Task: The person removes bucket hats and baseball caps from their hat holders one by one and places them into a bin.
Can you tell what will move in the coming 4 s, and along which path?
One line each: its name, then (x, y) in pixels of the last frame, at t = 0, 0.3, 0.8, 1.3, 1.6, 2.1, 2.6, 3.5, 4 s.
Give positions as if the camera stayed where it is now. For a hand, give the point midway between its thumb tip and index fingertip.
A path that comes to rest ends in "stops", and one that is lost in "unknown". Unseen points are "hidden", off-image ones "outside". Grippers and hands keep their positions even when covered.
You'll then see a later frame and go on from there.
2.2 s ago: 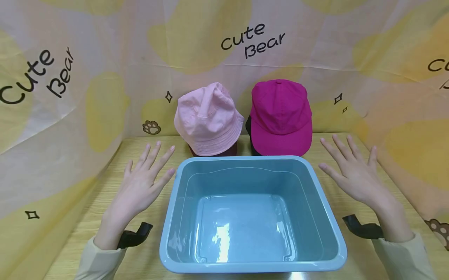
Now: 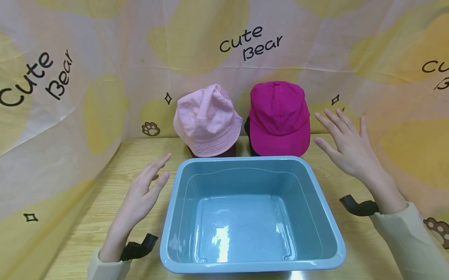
left hand: (166, 164) (167, 166) (167, 169) (168, 171) (168, 172) (170, 175) (173, 177) stops
right hand: (314, 127) (311, 121) (307, 115) (307, 106) (304, 101) (296, 95) (291, 90) (278, 81) (273, 81)

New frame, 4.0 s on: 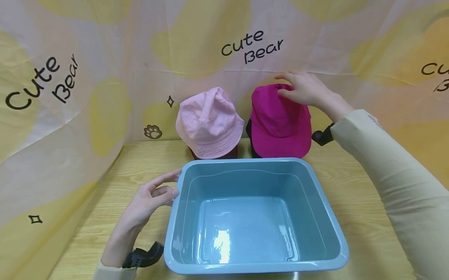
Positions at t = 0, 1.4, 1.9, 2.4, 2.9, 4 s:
right hand: (274, 83) (274, 87) (278, 85) (281, 83) (282, 82) (289, 75)

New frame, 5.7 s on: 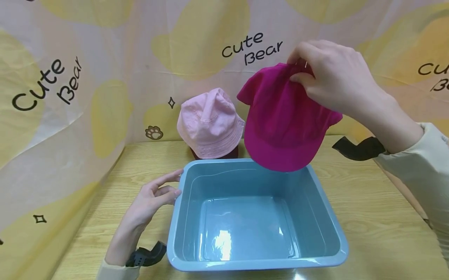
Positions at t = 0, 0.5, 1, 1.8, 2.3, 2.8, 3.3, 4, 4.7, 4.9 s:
magenta baseball cap: (286, 117) (279, 130) (278, 143) (264, 173) (257, 188) (246, 206) (242, 213) (246, 214) (250, 215) (252, 216)
right hand: (290, 70) (284, 86) (277, 101) (262, 139) (254, 160) (242, 179) (233, 190) (255, 187) (271, 188) (274, 187)

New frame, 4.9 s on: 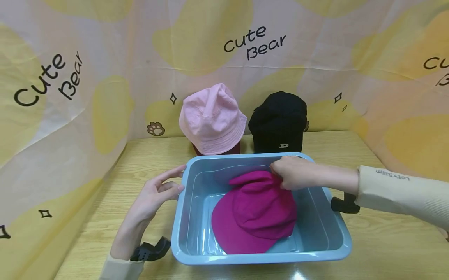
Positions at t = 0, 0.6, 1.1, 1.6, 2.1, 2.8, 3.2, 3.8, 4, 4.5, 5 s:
right hand: (277, 184) (283, 183) (284, 181) (282, 176) (281, 169) (284, 160) (284, 158) (285, 143) (285, 135) (286, 122) (282, 116)

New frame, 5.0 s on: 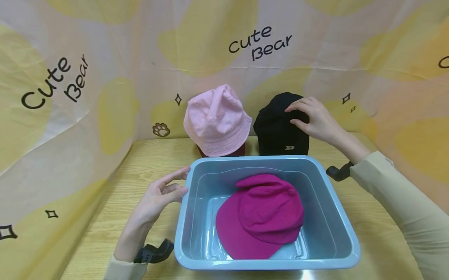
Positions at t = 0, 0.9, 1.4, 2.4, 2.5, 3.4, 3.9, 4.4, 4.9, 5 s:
black baseball cap with white R: (282, 125) (281, 126) (280, 126) (286, 124) (286, 123) (293, 120) (299, 120) (305, 120) (308, 121) (310, 121)
right hand: (287, 117) (288, 114) (289, 114) (295, 98) (296, 96) (308, 89) (315, 84) (318, 83) (324, 81) (325, 81)

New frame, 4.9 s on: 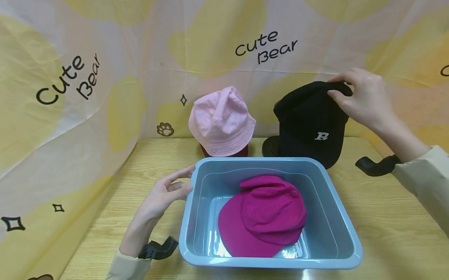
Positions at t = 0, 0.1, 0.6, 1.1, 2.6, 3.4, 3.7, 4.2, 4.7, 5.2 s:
black baseball cap with white R: (311, 124) (313, 124) (312, 121) (309, 118) (350, 111) (334, 139) (328, 148) (295, 170) (264, 190) (243, 208)
right hand: (328, 85) (329, 85) (334, 82) (334, 81) (370, 67) unknown

